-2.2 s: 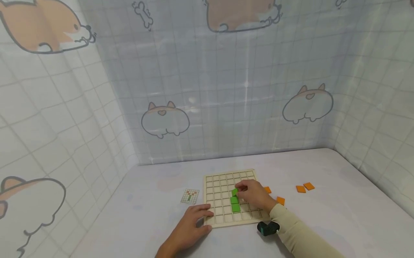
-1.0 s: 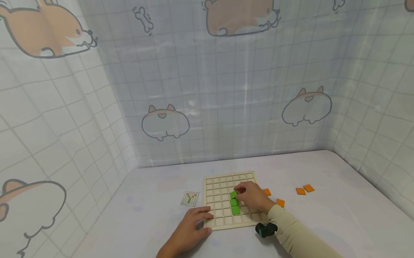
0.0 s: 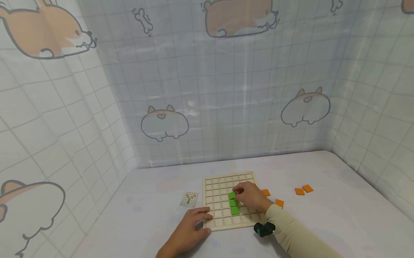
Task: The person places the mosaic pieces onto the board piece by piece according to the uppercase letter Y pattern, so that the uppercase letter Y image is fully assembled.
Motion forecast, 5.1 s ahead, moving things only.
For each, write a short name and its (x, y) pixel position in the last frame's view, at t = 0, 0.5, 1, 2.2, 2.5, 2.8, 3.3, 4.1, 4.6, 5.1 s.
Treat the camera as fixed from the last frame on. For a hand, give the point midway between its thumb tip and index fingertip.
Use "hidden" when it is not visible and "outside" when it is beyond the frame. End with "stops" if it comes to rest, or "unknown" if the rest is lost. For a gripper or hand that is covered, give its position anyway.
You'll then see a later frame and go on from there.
orange square mosaic tile: (279, 204) (279, 204) (279, 204) (279, 204) (279, 204) (278, 203) (278, 202) (274, 194) (260, 187) (250, 181)
right hand: (228, 197) (228, 197) (233, 193) (274, 196) (275, 201) (274, 205) (273, 205) (267, 194) (254, 187) (244, 183)

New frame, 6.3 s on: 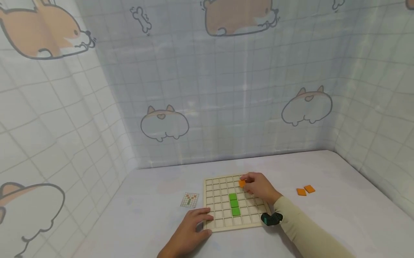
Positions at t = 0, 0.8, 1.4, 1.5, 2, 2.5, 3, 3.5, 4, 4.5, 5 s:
right hand: (237, 185) (235, 186) (236, 186) (236, 187) (235, 188) (235, 189) (235, 188) (235, 186) (237, 184) (257, 178) (264, 185)

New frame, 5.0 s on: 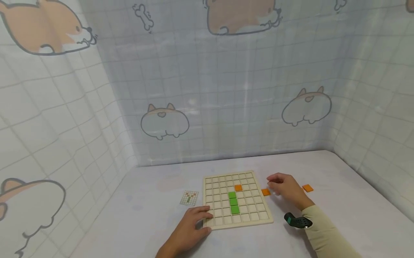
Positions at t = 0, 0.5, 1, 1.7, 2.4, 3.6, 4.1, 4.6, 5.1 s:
orange square mosaic tile: (265, 192) (265, 192) (266, 192) (268, 190) (268, 188) (269, 181) (267, 182) (258, 181) (251, 176)
right hand: (264, 184) (261, 192) (262, 194) (265, 193) (263, 188) (264, 182) (262, 183) (253, 181) (246, 177)

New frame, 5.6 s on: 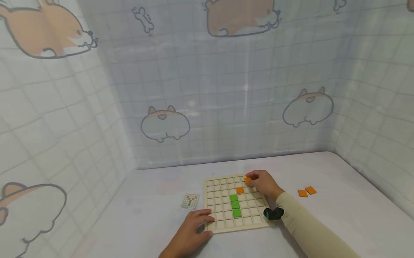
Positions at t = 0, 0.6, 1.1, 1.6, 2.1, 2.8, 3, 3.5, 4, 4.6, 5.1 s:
right hand: (242, 181) (242, 181) (241, 182) (242, 181) (242, 181) (242, 181) (242, 182) (241, 181) (241, 182) (247, 179) (269, 176)

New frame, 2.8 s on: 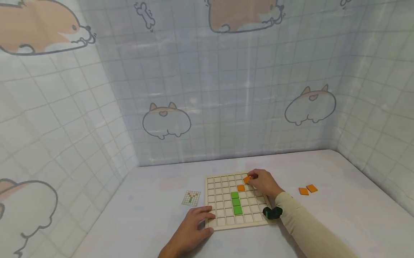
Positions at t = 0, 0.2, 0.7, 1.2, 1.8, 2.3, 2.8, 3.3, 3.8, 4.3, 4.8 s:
right hand: (243, 180) (243, 180) (243, 180) (243, 181) (248, 178) (271, 175) (294, 172) (308, 178) (309, 186) (307, 191) (309, 190)

